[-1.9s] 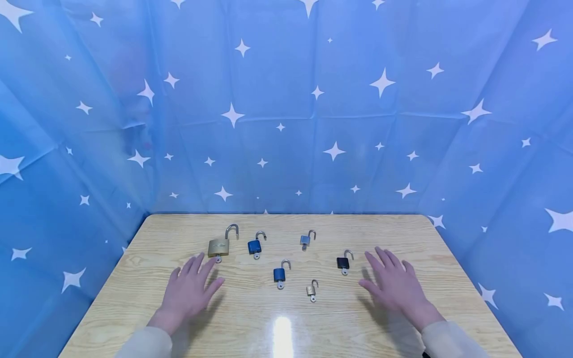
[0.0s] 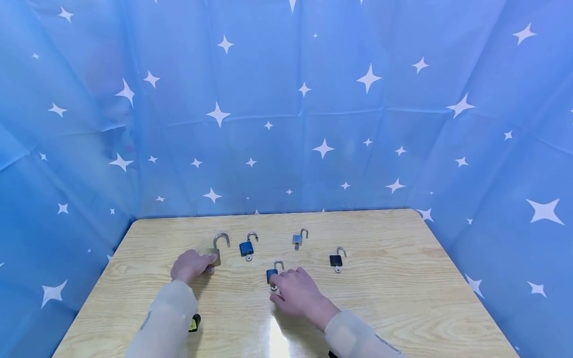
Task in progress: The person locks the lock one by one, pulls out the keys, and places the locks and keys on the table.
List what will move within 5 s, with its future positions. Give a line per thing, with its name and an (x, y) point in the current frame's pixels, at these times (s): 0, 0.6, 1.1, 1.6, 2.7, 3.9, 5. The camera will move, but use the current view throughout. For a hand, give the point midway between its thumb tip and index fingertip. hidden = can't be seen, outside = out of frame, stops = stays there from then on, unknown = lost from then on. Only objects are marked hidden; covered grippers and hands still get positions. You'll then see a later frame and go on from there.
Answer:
large brass padlock: (211, 256) (208, 258) (246, 264) (266, 278) (280, 282) (276, 283) (274, 277)
silver key of the large brass padlock: hidden (206, 274) (243, 283) (262, 296) (276, 301) hidden hidden
left hand: (212, 260) (212, 261) (253, 264) (272, 278) (287, 288) (284, 287) (282, 285)
right hand: (279, 292) (295, 281) (292, 256) (292, 248) (283, 260) stops

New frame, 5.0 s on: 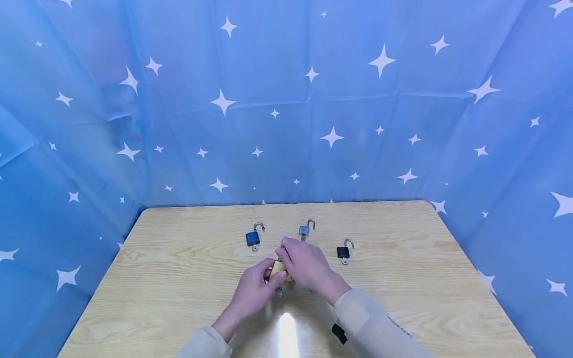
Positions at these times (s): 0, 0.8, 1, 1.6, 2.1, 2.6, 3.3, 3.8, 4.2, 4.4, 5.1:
large brass padlock: (278, 271) (272, 274) (266, 271) (264, 268) (263, 265) (262, 263) (262, 265) (263, 266) (265, 266) (256, 259) (236, 262)
silver key of the large brass padlock: hidden (272, 295) (269, 291) (272, 284) (272, 280) (271, 280) (272, 282) (274, 284) (276, 283) (278, 287) (270, 288)
left hand: (287, 278) (279, 275) (273, 269) (270, 266) (270, 263) (268, 262) (267, 263) (268, 265) (269, 264) (262, 260) (241, 262)
right hand: (288, 255) (297, 267) (298, 280) (279, 286) (280, 283) (280, 282) (280, 287) (283, 289) (287, 286) (290, 292) (281, 294)

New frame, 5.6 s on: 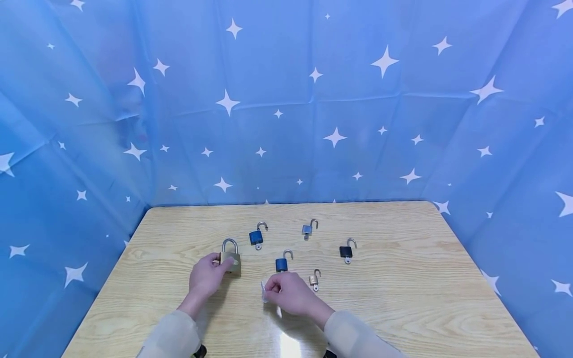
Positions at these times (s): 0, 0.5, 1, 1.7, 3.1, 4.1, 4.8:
silver key of the large brass padlock: (263, 290) (264, 289) (260, 290) (253, 291) (244, 297) (230, 294) (230, 294)
left hand: (236, 260) (238, 261) (237, 262) (237, 261) (233, 259) (224, 257) (225, 257)
right hand: (271, 296) (271, 294) (269, 295) (262, 298) (252, 302) (240, 300) (259, 295)

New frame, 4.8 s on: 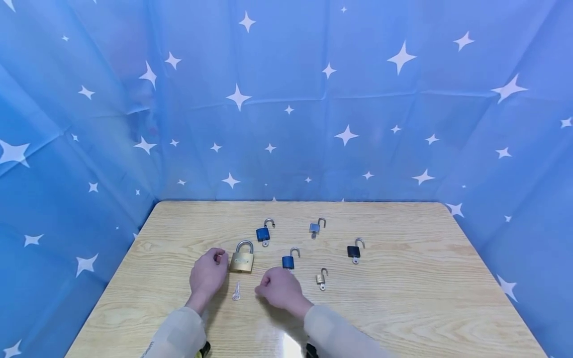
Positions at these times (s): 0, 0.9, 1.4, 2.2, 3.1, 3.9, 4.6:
blue padlock: (262, 235) (264, 234) (266, 234) (268, 236) (276, 239) (298, 270) (299, 274)
silver key of the blue padlock: (265, 244) (265, 244) (267, 244) (270, 246) (277, 251) hidden hidden
left hand: (232, 253) (267, 232) (269, 236) (273, 239) (283, 237) (308, 271) (310, 273)
right hand: (266, 293) (346, 272) (349, 270) (344, 270) (338, 265) (314, 249) (315, 254)

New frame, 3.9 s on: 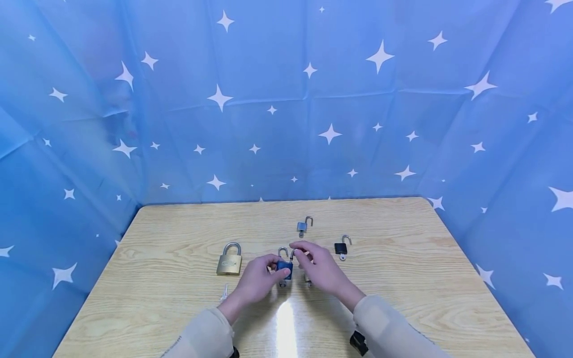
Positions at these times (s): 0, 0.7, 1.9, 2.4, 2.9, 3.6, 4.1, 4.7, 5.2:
silver key of the blue padlock: hidden hidden (288, 289) hidden hidden (290, 290) (288, 282) (287, 278) (289, 274)
right hand: (300, 248) (302, 253) (292, 256) (298, 260) (296, 263) (300, 261) (303, 275) (294, 285) (293, 275)

